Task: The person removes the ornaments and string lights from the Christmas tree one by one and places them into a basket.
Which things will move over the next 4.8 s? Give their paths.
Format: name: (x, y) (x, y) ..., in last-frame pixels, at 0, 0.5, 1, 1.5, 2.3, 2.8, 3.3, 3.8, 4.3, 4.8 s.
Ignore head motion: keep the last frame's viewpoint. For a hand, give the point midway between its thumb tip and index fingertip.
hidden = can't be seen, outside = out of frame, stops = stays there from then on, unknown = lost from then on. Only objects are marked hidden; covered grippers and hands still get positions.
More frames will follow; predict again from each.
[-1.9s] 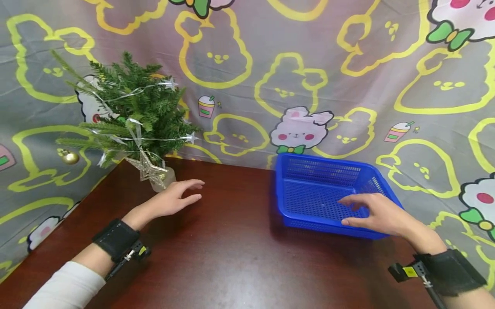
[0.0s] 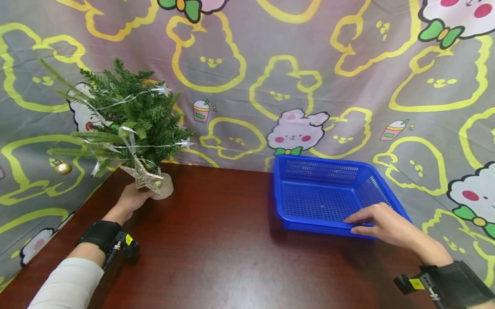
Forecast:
small Christmas tree: (131, 119) (146, 121) (163, 123) (180, 124) (198, 127) (208, 130) (217, 131) (227, 132) (231, 134) (233, 134)
gold star ornament: (142, 176) (156, 178) (173, 180) (196, 183) (209, 189) (217, 193) (223, 196) (234, 199) (240, 201) (240, 200)
glittery gold ball ornament: (157, 183) (172, 186) hidden hidden hidden hidden hidden hidden hidden hidden
left hand: (153, 187) (163, 189) (175, 188) (186, 188) (198, 192) (205, 195) (212, 197) (218, 199) (222, 200) (223, 200)

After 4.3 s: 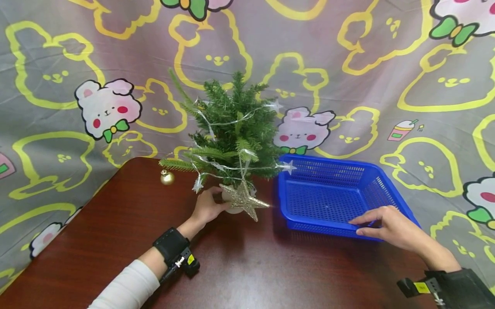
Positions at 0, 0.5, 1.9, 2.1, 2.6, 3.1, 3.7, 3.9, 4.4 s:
left hand: (226, 199) (226, 199) (165, 94) (175, 83) (178, 86) (178, 89) stops
right hand: (353, 230) (352, 230) (278, 197) (259, 192) (246, 185) (241, 184) (244, 182) (246, 179) (249, 176)

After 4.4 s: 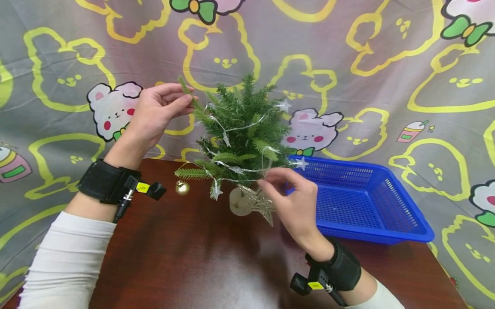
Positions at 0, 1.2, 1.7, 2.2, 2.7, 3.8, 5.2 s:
gold star ornament: (261, 203) (267, 201) (270, 200) (276, 202) (281, 205) (295, 203) (332, 195)
right hand: (261, 178) (271, 166) (274, 163) (278, 161) (284, 160) (300, 159) (336, 161)

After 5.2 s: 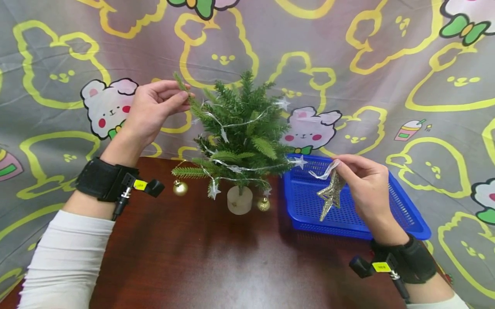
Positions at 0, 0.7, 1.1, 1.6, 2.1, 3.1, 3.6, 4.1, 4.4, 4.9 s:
gold star ornament: (331, 194) (343, 191) (349, 202) (351, 210) (351, 212) (358, 215) (355, 218) (354, 216) stops
right hand: (335, 160) (347, 163) (351, 172) (353, 185) (353, 190) (373, 206) (373, 214) unknown

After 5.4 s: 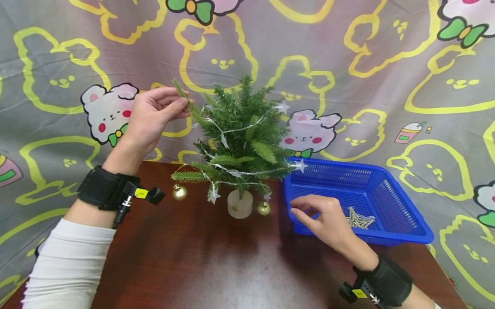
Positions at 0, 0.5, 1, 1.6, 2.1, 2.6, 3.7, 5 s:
glittery gold ball ornament: (264, 209) (264, 209) (264, 209) (263, 207) (262, 209) (265, 209) (268, 202) (279, 202)
right hand: (292, 208) (275, 210) (270, 209) (265, 207) (261, 205) (265, 203) (271, 194) (283, 194)

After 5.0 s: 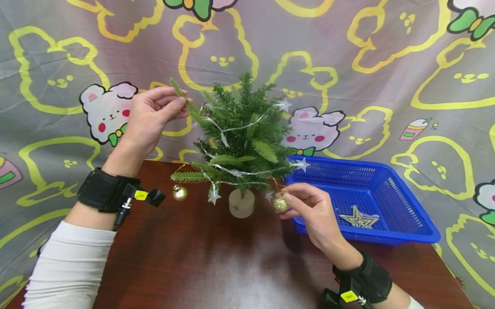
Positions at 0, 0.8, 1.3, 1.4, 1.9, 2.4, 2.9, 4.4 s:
glittery gold ball ornament: (281, 203) (298, 201) (314, 199) (318, 199) (330, 197) (337, 203) (342, 211) hidden
right hand: (284, 194) (301, 193) (317, 192) (320, 191) (332, 191) (337, 197) (340, 206) (343, 223)

